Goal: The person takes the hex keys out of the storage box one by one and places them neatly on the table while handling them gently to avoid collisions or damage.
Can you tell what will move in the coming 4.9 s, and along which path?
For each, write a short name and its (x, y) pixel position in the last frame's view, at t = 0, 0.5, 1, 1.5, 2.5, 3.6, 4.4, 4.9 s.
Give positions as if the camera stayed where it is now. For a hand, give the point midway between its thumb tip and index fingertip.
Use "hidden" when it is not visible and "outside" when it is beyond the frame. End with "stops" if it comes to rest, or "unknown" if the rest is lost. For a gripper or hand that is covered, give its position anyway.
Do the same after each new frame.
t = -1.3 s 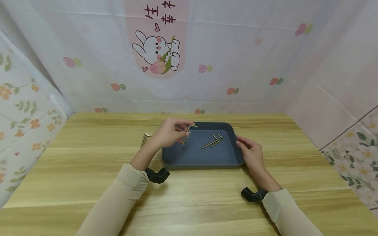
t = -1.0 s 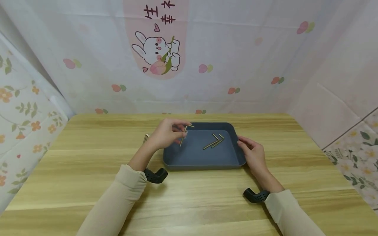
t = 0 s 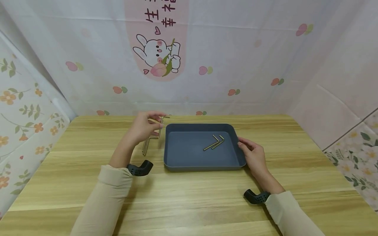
brass L-shaped hex key: (161, 125) (149, 128) (146, 131) (144, 136) (144, 140) stops
left hand: (167, 121) (155, 122) (150, 128) (147, 131) (147, 135) (148, 134) (158, 123) (175, 119)

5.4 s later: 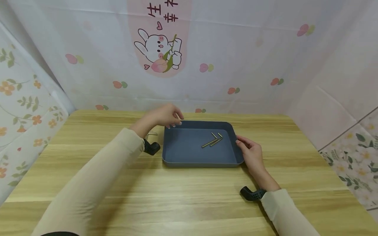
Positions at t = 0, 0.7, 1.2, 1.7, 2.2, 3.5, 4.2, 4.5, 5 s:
brass L-shaped hex key: (211, 142) (211, 142) (211, 142) (210, 142) (211, 141) (215, 139) (207, 132) (203, 130) (197, 127)
left hand: (184, 122) (204, 131) (213, 138) (216, 140) (216, 140) (215, 140) (207, 133) (205, 130) (202, 128)

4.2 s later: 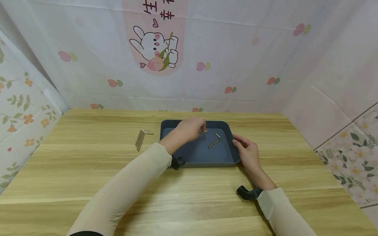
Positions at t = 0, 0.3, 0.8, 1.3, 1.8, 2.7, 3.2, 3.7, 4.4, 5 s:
brass L-shaped hex key: (204, 132) (199, 130) (194, 127) (183, 126) (169, 125) (153, 121) (146, 118) (139, 123) (137, 128) (138, 131)
left hand: (203, 132) (202, 129) (199, 128) (188, 127) (174, 123) (159, 119) (151, 116) (144, 119) (141, 124) (140, 127)

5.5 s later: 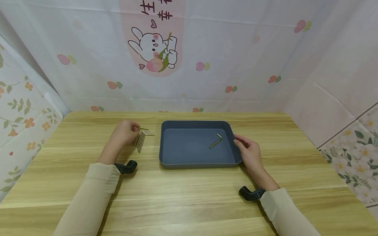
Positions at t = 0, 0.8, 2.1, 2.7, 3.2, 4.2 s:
left hand: (139, 130) (140, 132) (153, 125) (187, 131) (207, 138) (220, 141)

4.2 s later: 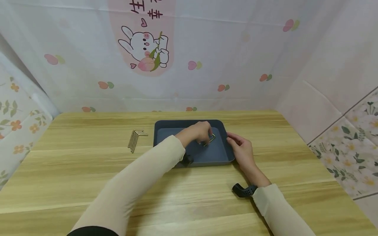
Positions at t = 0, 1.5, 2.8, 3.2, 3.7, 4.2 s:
brass L-shaped hex key: (211, 140) (218, 135) (205, 129) (198, 129) (190, 128) (178, 127)
left hand: (213, 139) (218, 139) (209, 128) (203, 128) (196, 127) (184, 125)

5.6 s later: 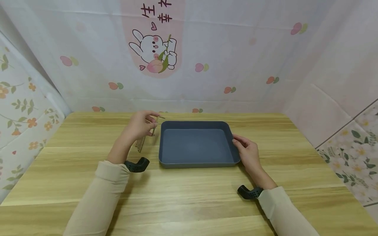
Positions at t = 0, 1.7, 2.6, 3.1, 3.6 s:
brass L-shaped hex key: (155, 124) (139, 129) (139, 132) stops
left hand: (160, 120) (142, 126) (141, 129) stops

